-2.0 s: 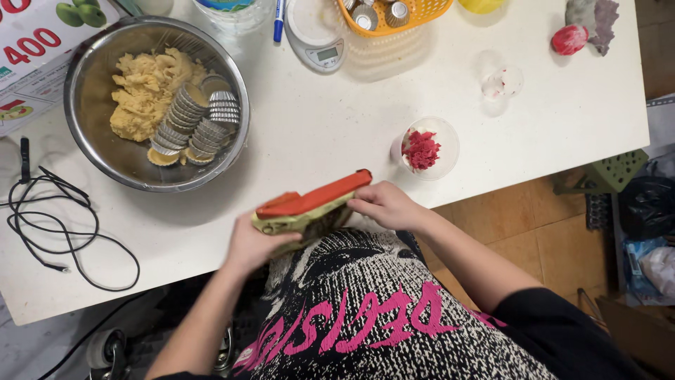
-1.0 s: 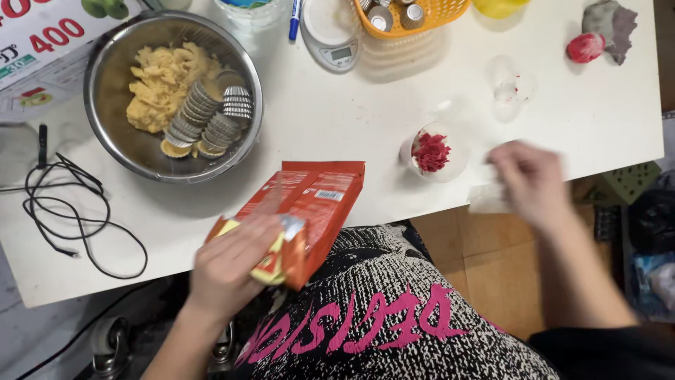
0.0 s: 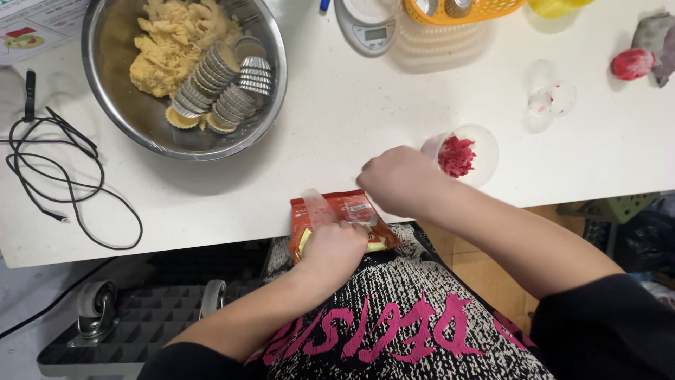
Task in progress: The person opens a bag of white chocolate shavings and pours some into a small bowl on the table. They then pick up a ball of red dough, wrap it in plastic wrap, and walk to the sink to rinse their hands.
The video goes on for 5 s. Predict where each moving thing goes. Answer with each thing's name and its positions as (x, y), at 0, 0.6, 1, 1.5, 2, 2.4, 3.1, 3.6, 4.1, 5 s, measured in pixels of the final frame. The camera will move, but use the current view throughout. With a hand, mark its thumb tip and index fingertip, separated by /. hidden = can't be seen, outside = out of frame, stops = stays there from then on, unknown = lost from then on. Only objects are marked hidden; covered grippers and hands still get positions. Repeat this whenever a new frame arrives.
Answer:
red and yellow chocolate shavings bag: (343, 224) (345, 226) (346, 226) (347, 228) (351, 237) (353, 238) (353, 240) (350, 239) (345, 232) (337, 218)
strip of clear tape: (386, 210) (390, 209) (386, 208) (369, 209) (372, 225) (370, 228) (370, 222) (377, 230) (386, 240) (376, 228)
left hand: (350, 241)/(348, 235) (341, 256)/(349, 236) (346, 261)/(353, 233) (345, 253)/(351, 218) (363, 231)/(356, 199) (348, 223)/(360, 189) (351, 229)/(367, 214) (352, 224)/(370, 216) (353, 223)/(371, 213) (337, 268)/(365, 225)
right hand: (382, 192)/(379, 189) (364, 224)/(368, 224) (361, 230)/(378, 222) (377, 193)/(378, 188) (371, 208)/(374, 206) (372, 216)/(368, 220) (380, 207)/(382, 200) (370, 204)/(370, 196) (392, 276)/(395, 270) (388, 262)/(398, 254)

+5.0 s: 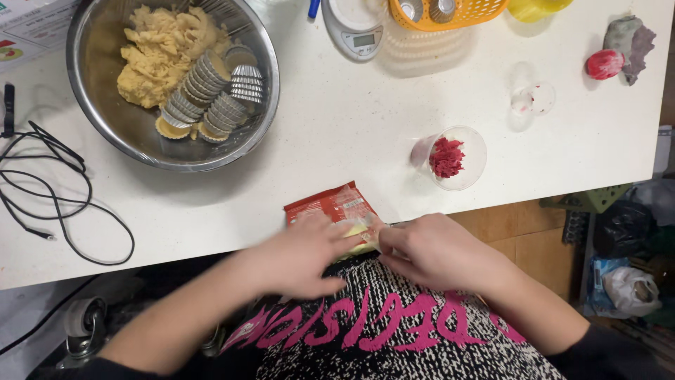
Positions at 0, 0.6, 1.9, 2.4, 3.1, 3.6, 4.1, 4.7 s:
red and yellow chocolate shavings bag: (332, 222) (347, 184) (321, 181) (317, 187) (313, 185) (346, 196) (364, 227) (382, 248)
strip of clear tape: (371, 230) hidden hidden hidden (342, 154) (352, 154) (360, 178) (387, 204)
left hand: (335, 271)/(360, 227) (345, 194)/(351, 167) (333, 148)/(337, 143) (345, 158)/(338, 153) (311, 184)/(301, 157) (319, 193)/(311, 179) (339, 247)/(316, 237) (360, 271)/(344, 250)
right hand: (385, 263)/(395, 255) (369, 188)/(383, 188) (343, 167)/(341, 140) (335, 181)/(331, 161) (334, 183)/(328, 173) (367, 183)/(355, 171) (378, 212)/(365, 204) (405, 230)/(386, 221)

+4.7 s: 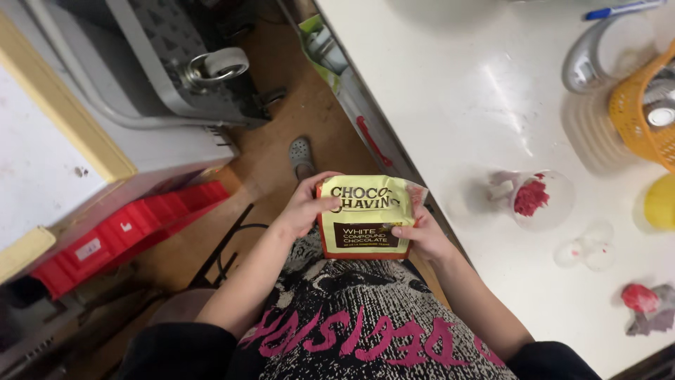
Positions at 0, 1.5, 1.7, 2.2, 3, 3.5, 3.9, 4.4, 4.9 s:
red and yellow chocolate shavings bag: (367, 216) (411, 190) (412, 223) (443, 222) (463, 233) (448, 240) (447, 266) (446, 252) (437, 216)
strip of clear tape: (415, 196) (426, 226) (394, 285) (452, 305) (462, 316) (458, 309) (460, 333) (460, 312) (455, 291)
left hand: (343, 203)/(349, 180) (391, 151)/(412, 167) (384, 161)/(420, 186) (390, 181)/(423, 189) (417, 262)/(443, 203) (408, 263)/(427, 210) (405, 278)/(425, 234) (413, 274)/(433, 224) (395, 249)/(416, 192)
right hand: (393, 230)/(387, 211) (424, 239)/(439, 217) (421, 256)/(420, 239) (450, 258)/(452, 250) (451, 259)/(502, 212) (395, 218)/(448, 142) (403, 230)/(447, 146) (409, 205)/(454, 135) (515, 210)/(531, 180)

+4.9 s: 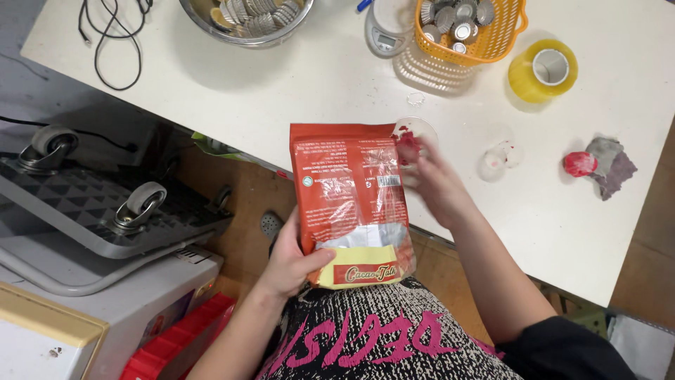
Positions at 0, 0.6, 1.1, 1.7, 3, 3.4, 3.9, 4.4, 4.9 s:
red and yellow chocolate shavings bag: (351, 206) (343, 215) (322, 224) (306, 262) (318, 189) hidden hidden hidden hidden
strip of clear tape: (405, 256) (390, 275) (367, 285) (349, 297) hidden hidden hidden hidden hidden
clear plastic cup of red and white chocolate: (413, 142) (413, 142) (413, 142) (413, 142) (413, 142) (413, 142) (413, 142) (389, 147) (353, 135)
left hand: (333, 253)/(325, 198) (319, 263)/(311, 201) (289, 268)/(288, 214) (222, 257)/(231, 250) (304, 172)/(310, 171) (293, 188)/(293, 187) (270, 218)/(265, 211) (281, 177)/(282, 163) (321, 193)/(337, 146)
right hand: (415, 161)/(419, 131) (373, 174)/(364, 152) (365, 168)/(350, 167) (321, 245)/(315, 242) (334, 160)/(320, 158) (364, 256)/(362, 259) (405, 197)/(430, 184) (367, 171)/(421, 154) (342, 196)/(404, 163)

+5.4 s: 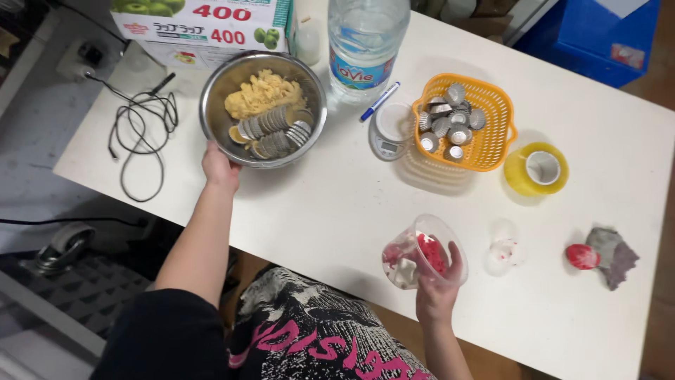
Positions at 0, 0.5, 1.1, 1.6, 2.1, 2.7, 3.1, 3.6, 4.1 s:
clear plastic cup of red and white chocolate: (424, 255) (419, 237) (333, 205) (267, 189) (256, 178) (240, 143) (219, 115) hidden hidden
steel bowl of dough and tart molds: (264, 110) (348, 192) (421, 215) stops
microwave door: hidden outside outside hidden hidden (42, 112) outside outside hidden
left hand: (210, 136)/(226, 131) (300, 212)/(303, 213) (246, 171)/(239, 161) (128, 84)/(106, 70) (134, 73)/(109, 60) (208, 186)/(209, 135) (250, 177)/(228, 130) (53, 119)/outside (16, 97)/outside
right hand: (421, 277)/(451, 245) (418, 270)/(447, 212) (341, 263)/(388, 206) (276, 253)/(321, 204) (272, 241)/(312, 194) (254, 219)/(297, 167) (281, 208)/(320, 162) (280, 240)/(286, 217) (291, 233)/(285, 222)

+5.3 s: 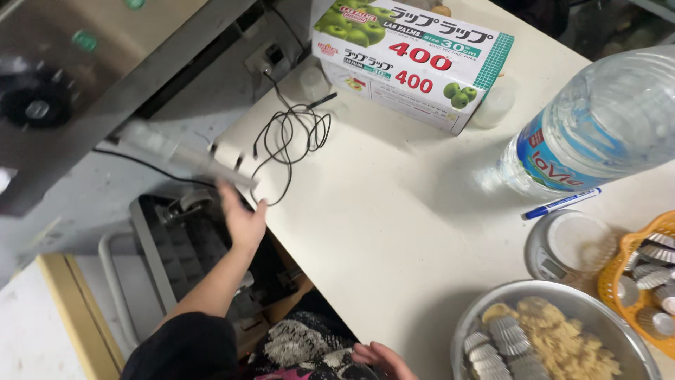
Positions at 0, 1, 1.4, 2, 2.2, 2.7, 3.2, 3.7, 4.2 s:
steel bowl of dough and tart molds: (548, 354) (548, 354) (548, 354) (548, 354) (548, 354) (548, 354) (548, 354) (487, 324) (417, 241)
microwave door: (185, 156) (181, 75) (181, 75) (181, 75) (181, 75) (181, 75) hidden hidden hidden
left hand: (259, 199)/(224, 177) (241, 13)/(232, 2) outside outside (275, 85)/(272, 81) (373, 301)/(376, 294) (421, 288)/(427, 292) (412, 257)/(420, 256) (358, 179)/(359, 165)

